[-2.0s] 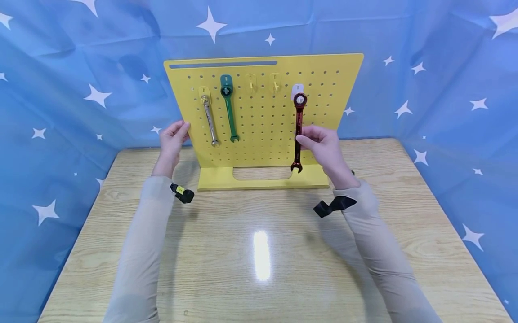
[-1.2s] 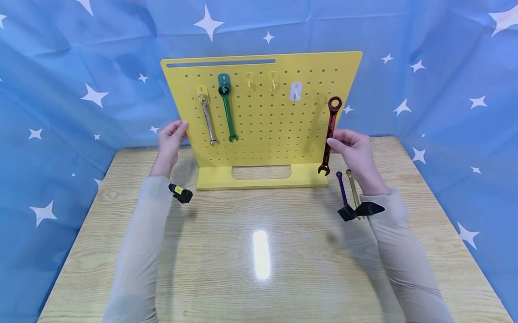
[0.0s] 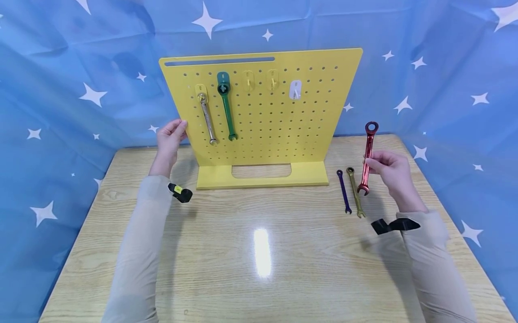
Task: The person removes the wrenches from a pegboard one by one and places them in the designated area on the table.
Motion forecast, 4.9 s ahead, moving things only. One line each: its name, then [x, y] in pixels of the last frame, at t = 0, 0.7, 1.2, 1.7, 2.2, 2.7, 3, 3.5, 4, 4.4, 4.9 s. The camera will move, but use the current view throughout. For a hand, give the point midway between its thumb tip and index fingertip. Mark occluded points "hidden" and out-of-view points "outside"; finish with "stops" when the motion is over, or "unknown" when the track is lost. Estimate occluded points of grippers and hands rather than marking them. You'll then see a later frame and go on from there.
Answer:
red wrench: [367, 159] [372, 179] [371, 187] [369, 191] stops
right hand: [372, 159] [378, 176] [374, 186] [374, 189] [374, 190] [375, 190] [374, 192] [375, 191] [377, 184] [363, 170] [342, 161]

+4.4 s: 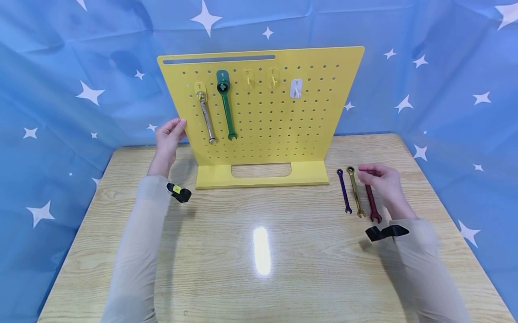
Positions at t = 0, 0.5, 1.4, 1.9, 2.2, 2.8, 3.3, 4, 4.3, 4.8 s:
right hand: [364, 170] [343, 160] [310, 146] [292, 142] [278, 139] [253, 127] [237, 117] [232, 118] stops

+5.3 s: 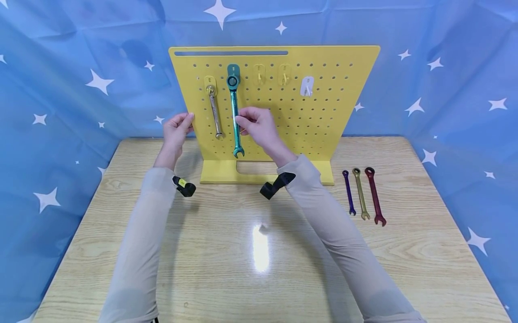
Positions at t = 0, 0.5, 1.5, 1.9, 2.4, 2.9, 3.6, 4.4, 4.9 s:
green wrench: [236, 117] [235, 117] [266, 116] [288, 120] [315, 125] [342, 130] [373, 138] [403, 157] [404, 175]
right hand: [241, 118] [240, 118] [271, 118] [293, 122] [319, 127] [345, 131] [377, 138] [408, 157] [409, 174]

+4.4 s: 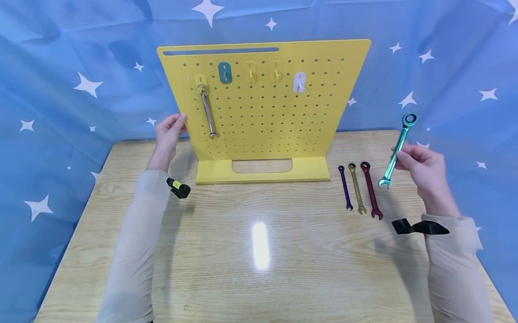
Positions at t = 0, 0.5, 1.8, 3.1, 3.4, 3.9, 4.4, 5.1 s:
green wrench: [397, 151] [398, 169] [387, 189] stops
right hand: [402, 151] [404, 168] [391, 187] [391, 189] [391, 190] [391, 191] [391, 177] [367, 157]

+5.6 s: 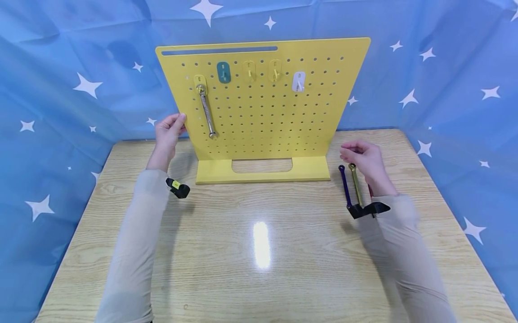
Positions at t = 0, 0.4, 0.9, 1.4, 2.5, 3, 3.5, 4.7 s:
silver wrench: [207, 111] [207, 111] [207, 111] [207, 111] [207, 111] [206, 112] [203, 114] [202, 123]
right hand: [347, 148] [332, 143] [308, 137] [285, 138] [227, 121] [212, 108] [207, 107] [203, 112]

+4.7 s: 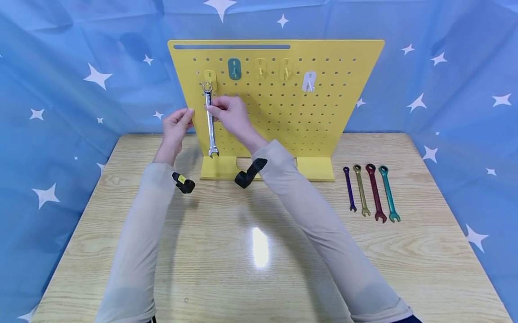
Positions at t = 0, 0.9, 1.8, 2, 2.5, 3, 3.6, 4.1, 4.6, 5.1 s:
silver wrench: [210, 119] [217, 121] [261, 124] [273, 125] [304, 132] [335, 138] [377, 153] [402, 169] [409, 184] [406, 190]
right hand: [213, 108] [219, 110] [266, 114] [279, 115] [310, 121] [342, 126] [385, 141] [411, 157] [414, 172] [410, 178]

